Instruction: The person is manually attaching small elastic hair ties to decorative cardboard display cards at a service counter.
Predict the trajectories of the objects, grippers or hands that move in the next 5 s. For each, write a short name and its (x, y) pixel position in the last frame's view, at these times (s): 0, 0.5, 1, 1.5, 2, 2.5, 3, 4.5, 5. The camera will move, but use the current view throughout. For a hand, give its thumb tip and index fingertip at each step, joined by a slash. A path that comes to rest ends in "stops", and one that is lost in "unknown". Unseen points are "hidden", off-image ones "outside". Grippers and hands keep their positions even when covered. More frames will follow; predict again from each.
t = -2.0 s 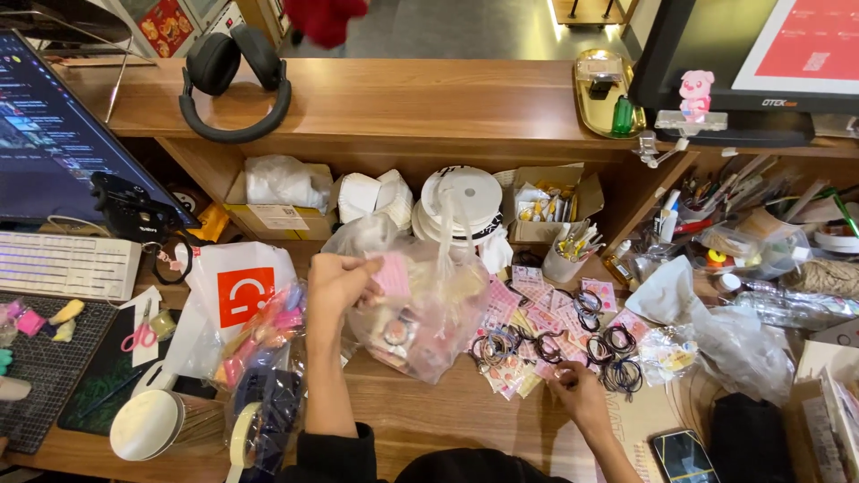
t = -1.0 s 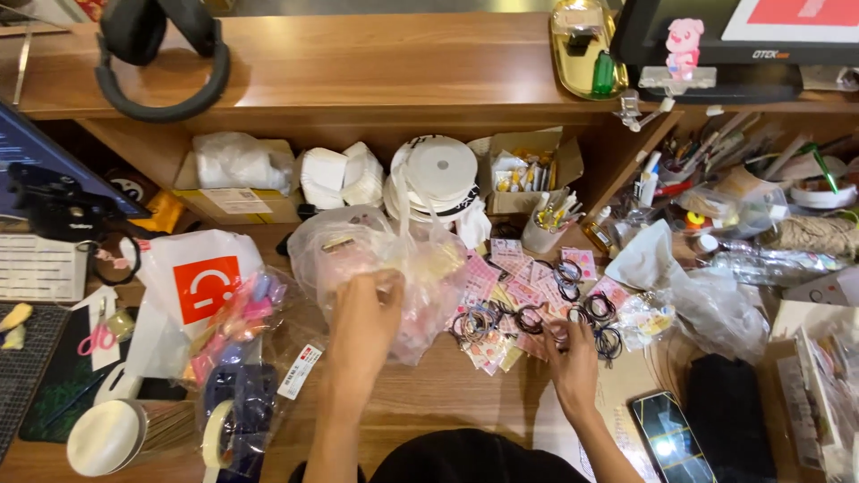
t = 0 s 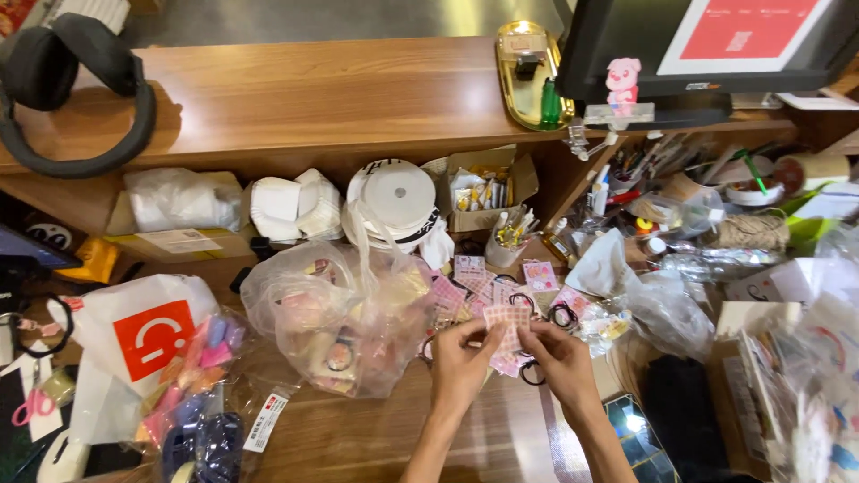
pink checkered card packet: (506, 323) (502, 350) (520, 370) (432, 366) (412, 311) (448, 294) (470, 290) (488, 306) (490, 301)
gray-blue hair tie: hidden hidden hidden hidden hidden (535, 313) (511, 297) (521, 288) (529, 295)
left hand: (505, 328)/(507, 325) (511, 353)/(506, 336) (508, 380)/(500, 361) (469, 370)/(464, 388) (450, 322)/(441, 318) (480, 294)/(473, 292) (491, 297)/(498, 303) (497, 328)/(487, 274) (516, 313)/(489, 270)
right hand: (522, 335)/(514, 330) (513, 356)/(510, 338) (552, 347)/(544, 340) (499, 344)/(491, 335) (480, 361)/(479, 353) (510, 311)/(508, 294) (501, 294)/(503, 280) (517, 287)/(518, 276) (518, 293)/(513, 280)

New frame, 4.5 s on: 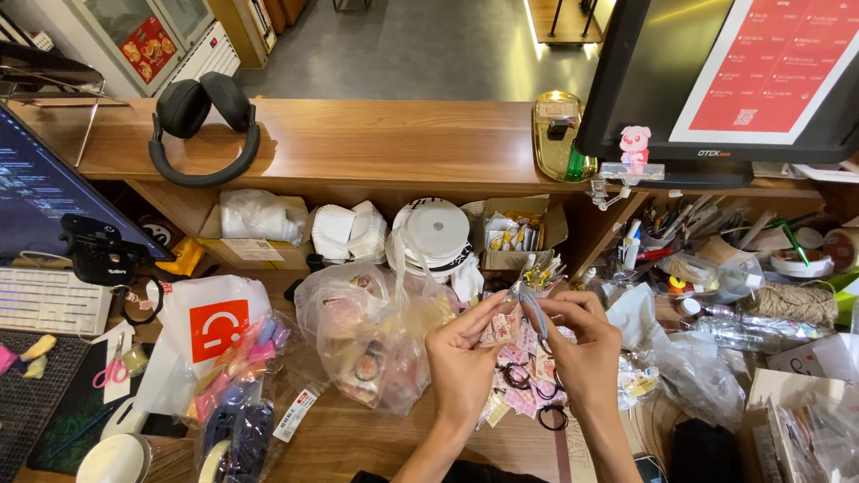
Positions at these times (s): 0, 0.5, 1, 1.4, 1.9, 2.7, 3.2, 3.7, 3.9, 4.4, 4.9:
pink checkered card packet: (501, 325) (502, 319) (504, 333) (526, 309) (511, 298) (516, 321) (516, 324) (516, 324) (508, 329) (489, 354) (362, 334)
left hand: (507, 346)/(502, 296) (523, 332)/(504, 292) (530, 348)/(532, 312) (517, 323)/(513, 298) (519, 315)/(514, 306) (530, 326)/(520, 305) (538, 333)/(524, 307) (522, 318)/(517, 307) (525, 323)/(519, 311) (486, 342)/(484, 334) (361, 323)/(358, 333)
right hand: (528, 311)/(530, 302) (527, 316)/(525, 305) (512, 340)/(500, 322) (525, 316)/(508, 315) (541, 309)/(558, 279) (545, 306)/(541, 306) (542, 309)/(546, 301) (552, 305)/(559, 288) (529, 322)/(530, 316) (505, 339)/(503, 332) (494, 435)/(494, 427)

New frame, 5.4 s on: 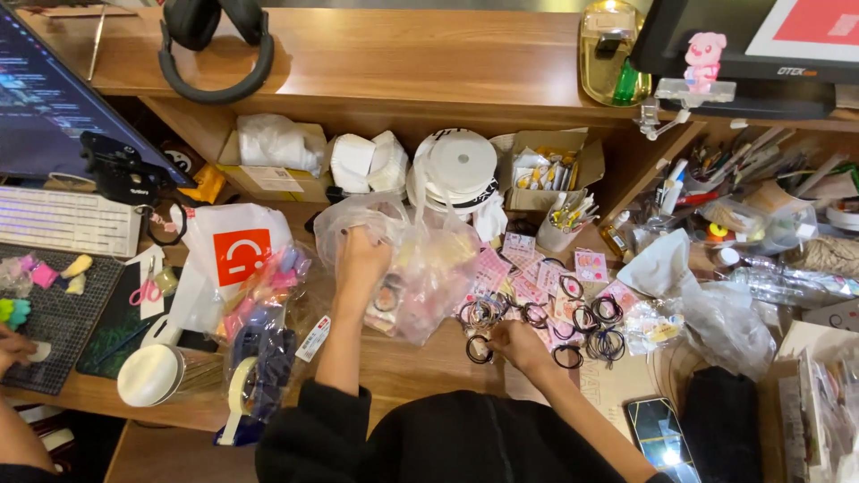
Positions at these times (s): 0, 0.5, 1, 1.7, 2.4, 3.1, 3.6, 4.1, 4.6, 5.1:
yellow checkered card packet: hidden hidden hidden hidden (488, 249) (514, 254) (506, 260) (516, 268) (500, 270) (505, 269)
black hair tie: (479, 349) (479, 349) hidden hidden (525, 263) (601, 269) (575, 276) stops
left hand: (392, 251)/(382, 244) (477, 323)/(467, 326) (516, 321)/(518, 321) (516, 327)/(516, 321) (503, 264)/(474, 241) (523, 270)/(520, 259) (510, 272)/(507, 267) (517, 277)/(517, 268) (511, 262)/(511, 252) (536, 270)/(526, 252)
right hand: (487, 348)/(490, 339) (506, 347)/(516, 329) (551, 326)/(556, 324) (550, 311)/(552, 314) (509, 267)/(516, 251) (527, 262)/(531, 248) (526, 273)/(521, 261) (548, 269)/(542, 259) (549, 271)/(541, 259) (521, 279)/(527, 239)

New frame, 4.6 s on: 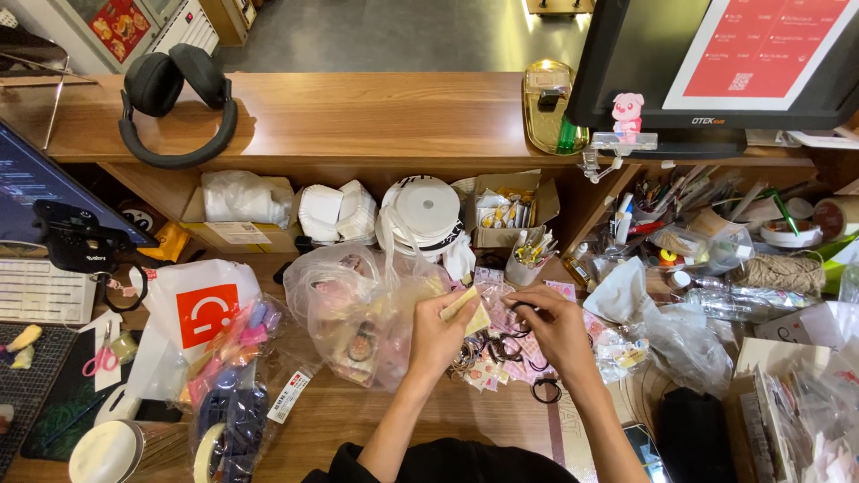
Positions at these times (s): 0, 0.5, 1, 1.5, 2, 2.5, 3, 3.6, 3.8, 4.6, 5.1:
yellow checkered card packet: (467, 310) (471, 310) (479, 311) (482, 308) (480, 309) (487, 311) (505, 303) (499, 293) (508, 305) (506, 297) (507, 297)
black hair tie: (519, 319) (514, 322) (526, 313) (515, 297) (516, 303) hidden hidden hidden hidden hidden hidden
left hand: (478, 302)/(477, 292) (501, 309)/(491, 291) (509, 310)/(491, 281) (512, 313)/(495, 280) (511, 314)/(496, 281) (524, 320)/(516, 289) (503, 310)/(500, 290) (500, 308)/(486, 274) (513, 318)/(505, 297) (516, 304)/(511, 291) (522, 309)/(512, 290)
right hand: (513, 308)/(505, 296) (486, 319)/(489, 280) (504, 299)/(505, 285) (501, 296)/(514, 285) (508, 305)/(507, 292) (498, 312)/(496, 310) (503, 306)/(501, 299) (513, 296)/(525, 273) (520, 292)/(545, 258) (530, 282)/(530, 281) (528, 284)/(532, 279)

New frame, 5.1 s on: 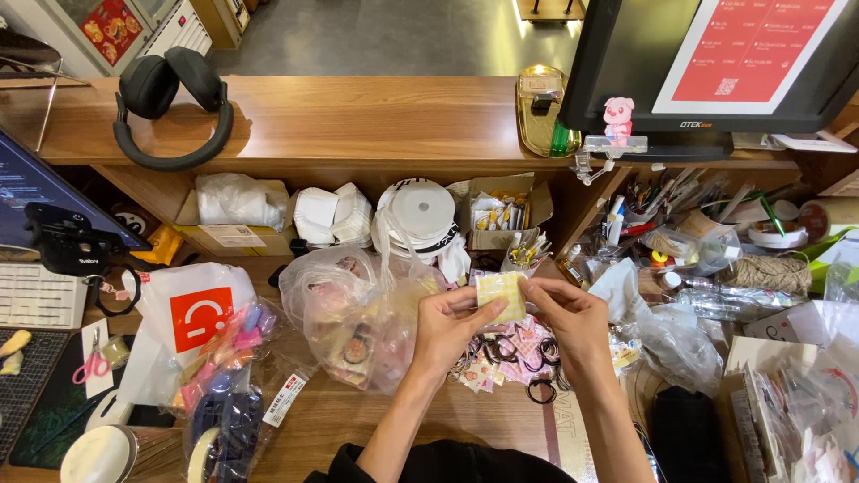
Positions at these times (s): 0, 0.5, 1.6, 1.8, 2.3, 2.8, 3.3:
yellow checkered card packet: (501, 297) (499, 297) (353, 316) (328, 283) hidden hidden hidden
left hand: (516, 308)/(505, 290) (500, 291)/(499, 290) (345, 304)/(344, 312) (324, 276)/(336, 297) (343, 307)/(350, 304) (428, 294)/(430, 307) (481, 314)/(475, 341)
right hand: (521, 284)/(525, 279) (516, 284)/(523, 278) (497, 359)/(500, 355) (499, 370)/(506, 350) (505, 348)/(521, 318) (514, 316)/(512, 310) (515, 316)/(507, 322)

